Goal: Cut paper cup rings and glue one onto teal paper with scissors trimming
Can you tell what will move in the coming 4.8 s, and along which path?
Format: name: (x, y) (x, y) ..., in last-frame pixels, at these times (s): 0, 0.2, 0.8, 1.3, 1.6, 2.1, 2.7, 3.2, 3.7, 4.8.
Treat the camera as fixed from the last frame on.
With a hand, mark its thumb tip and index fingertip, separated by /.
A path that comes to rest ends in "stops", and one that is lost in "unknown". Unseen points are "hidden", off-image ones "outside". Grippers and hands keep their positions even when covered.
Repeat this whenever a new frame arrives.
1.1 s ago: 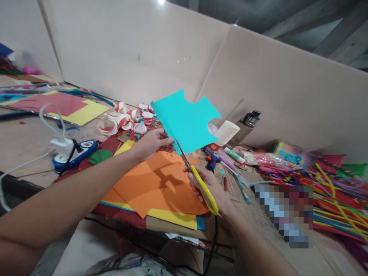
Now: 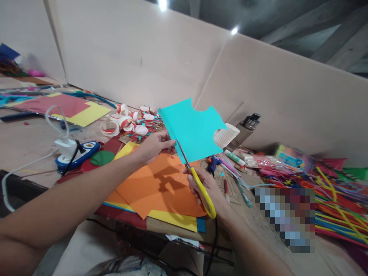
teal paper sheet with curved cutouts: (193, 131) (193, 131) (197, 135) (189, 133) (194, 138) (195, 137) (194, 137) (192, 140) (198, 140) (199, 141)
right hand: (186, 175)/(184, 175) (186, 174)/(184, 176) (186, 175)/(185, 177) (185, 176)/(185, 177) (186, 179)/(188, 179) (185, 177)/(188, 179) (183, 178)/(183, 176) (184, 178)/(184, 179) (187, 184)/(188, 183) (184, 183)/(185, 178)

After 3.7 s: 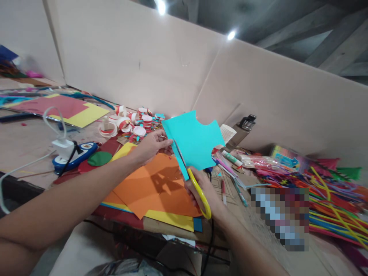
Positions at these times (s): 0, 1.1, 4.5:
teal paper sheet with curved cutouts: (194, 140) (195, 141) (195, 150)

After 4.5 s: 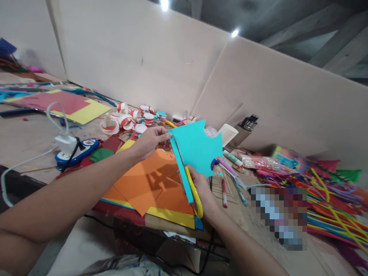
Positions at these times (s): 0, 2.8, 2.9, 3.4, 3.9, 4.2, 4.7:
yellow and red handled scissors: (188, 176) (161, 186) stops
teal paper sheet with curved cutouts: (197, 149) (202, 168) stops
narrow teal paper strip: (182, 167) (167, 142) (169, 140) (175, 149) (179, 151) (182, 160) (178, 153)
left hand: (175, 134)/(167, 137) (155, 124)/(150, 125) (155, 123)/(153, 124) (169, 132)/(167, 132) (180, 145)/(175, 143) (182, 154)/(181, 150) (184, 154)/(177, 152)
right hand: (180, 180)/(180, 179) (173, 187)/(170, 179) (183, 176)/(180, 173) (188, 169)/(187, 160) (182, 171)/(180, 168) (178, 174)/(177, 171) (176, 172)/(180, 170)

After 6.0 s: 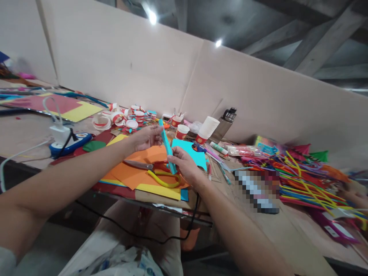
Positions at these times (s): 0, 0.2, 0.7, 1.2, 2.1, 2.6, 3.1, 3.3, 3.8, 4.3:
yellow and red handled scissors: (153, 170) (153, 170) (153, 170) (153, 170) (160, 162) (181, 154) (178, 156) stops
narrow teal paper strip: (167, 146) (169, 143) (166, 140) (164, 136) (143, 111) (148, 109) (151, 113) stops
left hand: (166, 126)/(163, 130) (171, 141)/(168, 139) (170, 143)/(167, 141) (168, 140)/(165, 137) (148, 117)/(146, 115) (151, 115)/(150, 113) (155, 118)/(152, 116) stops
right hand: (166, 157)/(170, 155) (166, 154)/(171, 154) (164, 155)/(169, 157) (168, 153)/(172, 157) (169, 173)/(162, 155) (172, 155)/(173, 154) (169, 154)/(171, 157) (169, 154)/(172, 158) stops

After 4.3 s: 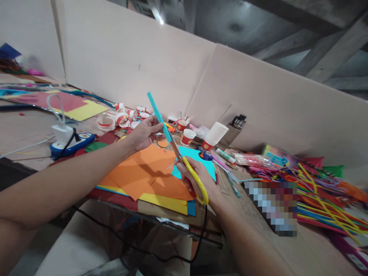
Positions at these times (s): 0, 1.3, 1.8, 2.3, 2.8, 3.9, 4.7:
narrow teal paper strip: (159, 117) (161, 120) (160, 121) (161, 122) (163, 126) (163, 128) (165, 131)

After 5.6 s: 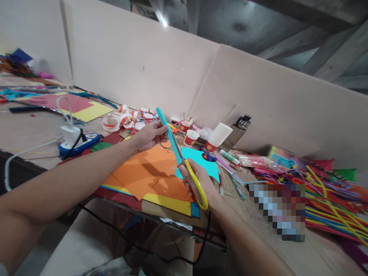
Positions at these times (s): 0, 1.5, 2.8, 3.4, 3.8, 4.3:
narrow teal paper strip: (170, 135) (168, 134) (162, 128) (162, 129) (163, 130) (168, 137)
left hand: (172, 126)/(168, 127) (169, 123)/(165, 124) (163, 118)/(157, 119) (164, 119)/(158, 119) (164, 118)/(158, 119) (170, 126)/(165, 127)

